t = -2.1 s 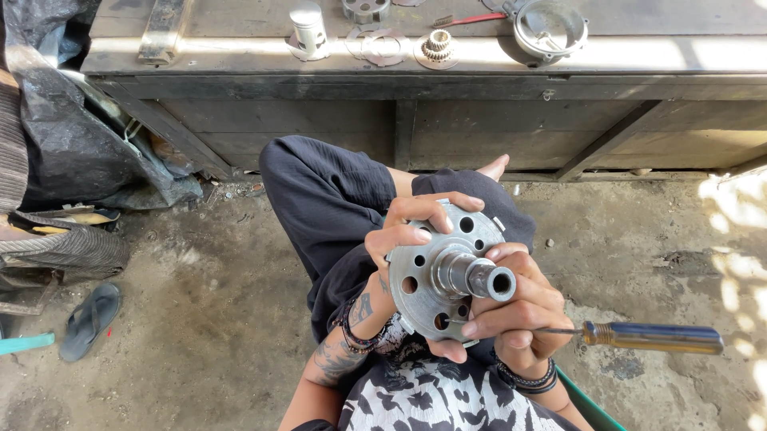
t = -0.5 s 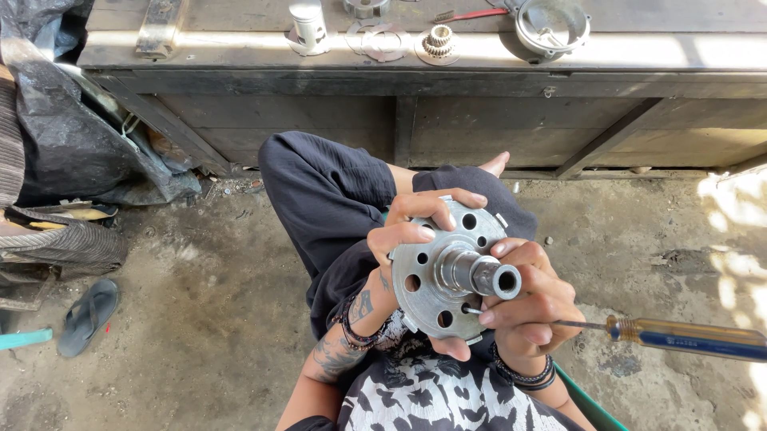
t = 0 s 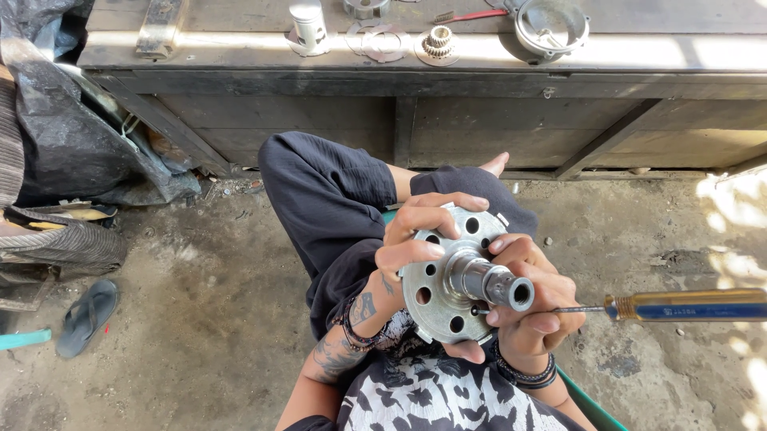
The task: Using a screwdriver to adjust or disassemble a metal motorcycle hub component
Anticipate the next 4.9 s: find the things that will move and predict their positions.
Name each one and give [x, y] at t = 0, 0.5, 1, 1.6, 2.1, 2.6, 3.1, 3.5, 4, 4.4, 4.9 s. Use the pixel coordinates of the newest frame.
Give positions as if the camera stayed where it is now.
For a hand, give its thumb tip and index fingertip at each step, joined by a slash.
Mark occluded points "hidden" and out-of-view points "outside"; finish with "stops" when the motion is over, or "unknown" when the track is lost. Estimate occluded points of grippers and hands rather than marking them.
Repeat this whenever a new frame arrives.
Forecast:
blue and amber handled screwdriver: [630, 308] [631, 298] [631, 295] [632, 291] [635, 292] [630, 291] [637, 291] [638, 304] [639, 297] [634, 292] [635, 308]
left hand: [476, 361]/[436, 255] [477, 356]/[436, 258] [479, 351]/[440, 257] [480, 355]/[441, 260] [467, 357]/[437, 249] [474, 365]/[435, 253] [466, 351]/[432, 246] [468, 358]/[433, 247] [471, 358]/[438, 248] [463, 346]/[429, 244] [467, 355]/[433, 248]
right hand: [552, 326]/[500, 323] [557, 322]/[505, 323] [561, 319]/[509, 324] [560, 317]/[510, 325] [571, 313]/[508, 318] [560, 316]/[507, 323] [565, 321]/[510, 317] [553, 320]/[506, 313] [561, 309]/[512, 307] [567, 308]/[509, 308] [561, 320]/[501, 321]

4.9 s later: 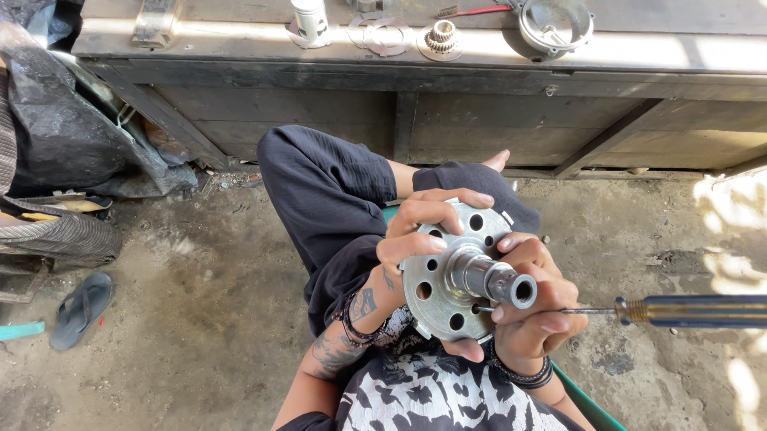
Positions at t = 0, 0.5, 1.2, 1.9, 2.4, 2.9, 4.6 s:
round perforated metal hub with shaft: [464, 272] [466, 273] [462, 271] [463, 272] [469, 275] [456, 276] [448, 266]
blue and amber handled screwdriver: [640, 311] [642, 300] [645, 292] [631, 355] hidden hidden hidden
left hand: [470, 357]/[438, 248] [477, 360]/[441, 252] [467, 344]/[435, 246] [463, 330]/[436, 247] [482, 336]/[460, 257] [459, 365]/[432, 239] [434, 344]/[424, 219]
right hand: [565, 322]/[503, 321] [568, 320]/[516, 317] [579, 312]/[518, 316] [569, 358]/[507, 334] [513, 314]/[504, 313] [551, 231]/[545, 231] [497, 404]/[478, 391]

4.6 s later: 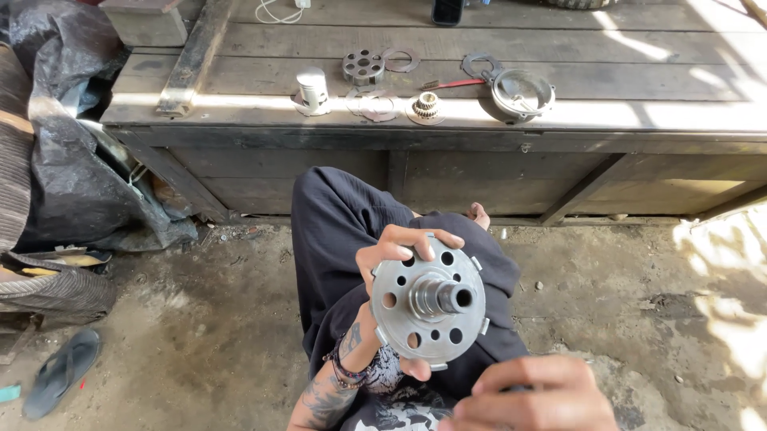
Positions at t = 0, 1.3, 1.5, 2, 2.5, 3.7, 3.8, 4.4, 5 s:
blue and amber handled screwdriver: hidden [589, 326] [591, 323] [561, 369] [561, 353] [568, 351] [570, 349] [552, 373] [546, 343]
left hand: [421, 373]/[406, 256] [431, 387]/[406, 262] [431, 386]/[403, 261] [419, 385]/[395, 260] [417, 380]/[392, 252] [428, 381]/[400, 258] [432, 380]/[403, 260] [421, 374]/[398, 256] [422, 381]/[396, 255]
right hand: [481, 428]/[463, 417] [529, 339]/[475, 349] [531, 337]/[478, 351] [498, 361]/[444, 352] [500, 356]/[444, 345] [514, 352]/[448, 347] [520, 352]/[452, 349] [498, 346]/[475, 341] [490, 350]/[458, 345]

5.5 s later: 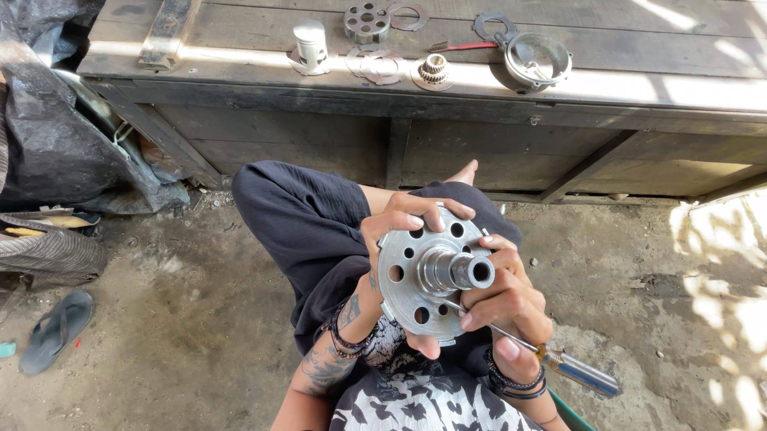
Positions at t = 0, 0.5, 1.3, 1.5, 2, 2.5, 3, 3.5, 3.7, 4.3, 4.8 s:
blue and amber handled screwdriver: [550, 358] [591, 316] [582, 341] [576, 352] [587, 333] [587, 337] [575, 336] [574, 329] [573, 333] [567, 342] [583, 337]
right hand: [506, 335]/[467, 324] [523, 310]/[481, 309] [506, 324]/[474, 305] [492, 332]/[466, 307] [505, 320]/[471, 305] [499, 324]/[469, 306] [492, 319]/[464, 305] [494, 318]/[462, 304] [488, 321]/[462, 302] [490, 323]/[462, 299] [508, 325]/[472, 305]

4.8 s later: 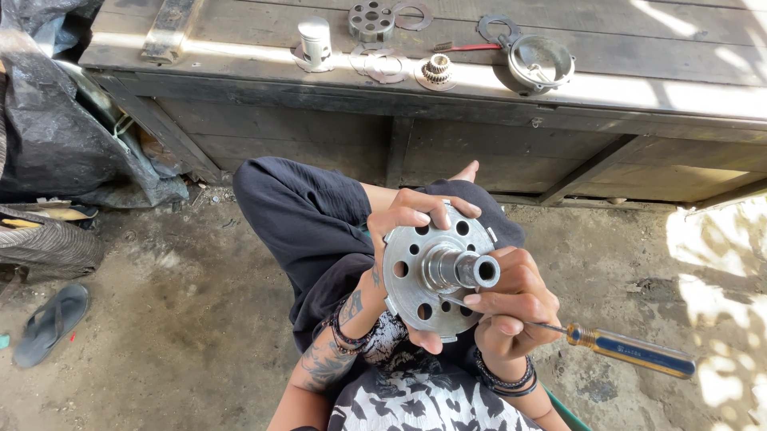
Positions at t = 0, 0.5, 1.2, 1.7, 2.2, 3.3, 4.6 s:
round perforated metal hub with shaft: [439, 268] [438, 266] [437, 267] [449, 273] [454, 273] stops
blue and amber handled screwdriver: [585, 338] [581, 337] [597, 328] [620, 345] [609, 371] [605, 373] [599, 373]
left hand: [431, 350]/[420, 224] [429, 349]/[419, 223] [430, 349]/[418, 223] [458, 356]/[437, 254] [452, 281]/[433, 258] [458, 276]/[433, 260] [459, 276]/[436, 254]
right hand: [510, 324]/[474, 304] [513, 322]/[466, 299] [539, 316]/[489, 300] [544, 326]/[498, 305] [487, 357]/[536, 324] [534, 325]/[500, 313] [483, 335]/[518, 317]

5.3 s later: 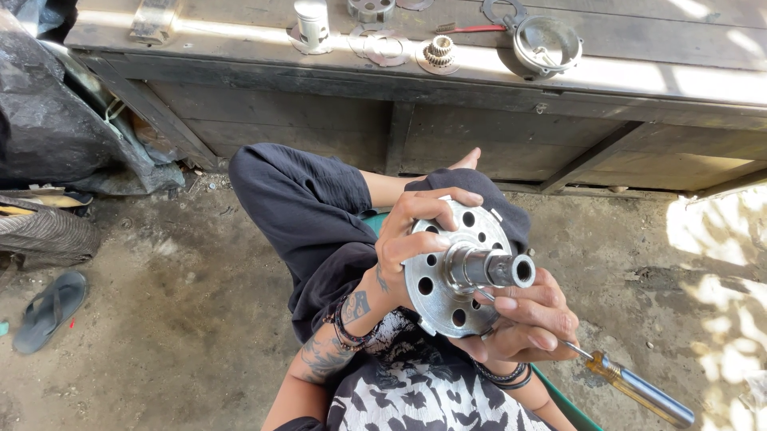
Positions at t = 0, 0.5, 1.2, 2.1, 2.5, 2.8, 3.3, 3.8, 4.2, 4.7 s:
blue and amber handled screwdriver: [605, 370] [610, 372] [605, 366] [607, 365] [617, 371] [617, 369] [608, 366] [611, 367] [624, 373] [606, 375]
left hand: [467, 273]/[442, 247] [467, 262]/[444, 245] [470, 272]/[443, 247] [472, 296]/[440, 249] [470, 275]/[444, 250] [468, 288]/[440, 250] [474, 320]/[442, 251] [472, 342]/[443, 251] [462, 315]/[443, 249] [452, 255]/[440, 249]
right hand: [459, 322]/[534, 313] [534, 332]/[518, 310] [498, 322]/[511, 304] [462, 308]/[519, 308] [504, 331]/[513, 304] [475, 352]/[549, 331] [533, 307]/[510, 304] [471, 348]/[544, 324] [561, 327]/[519, 302] [536, 329]/[495, 314]

